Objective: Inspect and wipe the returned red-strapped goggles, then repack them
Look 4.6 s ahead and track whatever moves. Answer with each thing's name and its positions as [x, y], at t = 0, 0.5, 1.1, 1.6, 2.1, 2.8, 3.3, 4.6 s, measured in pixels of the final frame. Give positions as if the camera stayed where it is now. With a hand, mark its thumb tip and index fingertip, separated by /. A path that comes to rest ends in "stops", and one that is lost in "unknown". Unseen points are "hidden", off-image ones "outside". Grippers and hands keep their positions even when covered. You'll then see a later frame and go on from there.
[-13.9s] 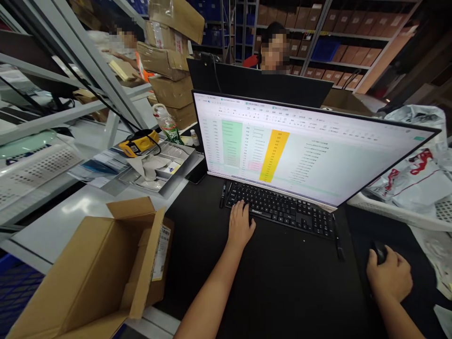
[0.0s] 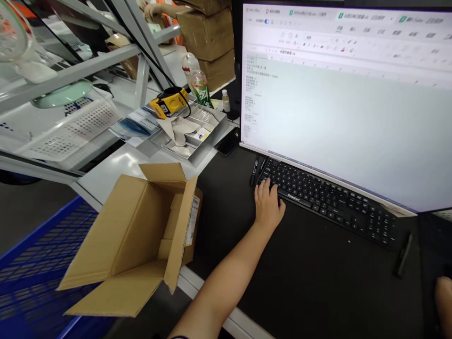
left hand: [279, 200]/[277, 185] [279, 200]/[278, 185] [283, 199]/[283, 186] [289, 191]/[292, 183] [286, 191]/[289, 184] [286, 192]/[290, 183] [285, 191]/[288, 181] [284, 188]/[288, 180]

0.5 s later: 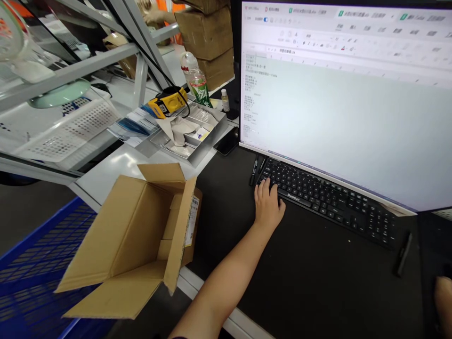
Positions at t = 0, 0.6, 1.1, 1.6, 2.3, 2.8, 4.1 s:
left hand: [279, 200]/[278, 185] [283, 199]/[283, 185] [289, 190]/[292, 183] [286, 191]/[289, 184] [286, 191]/[290, 183] [285, 190]/[288, 181] [284, 188]/[288, 180]

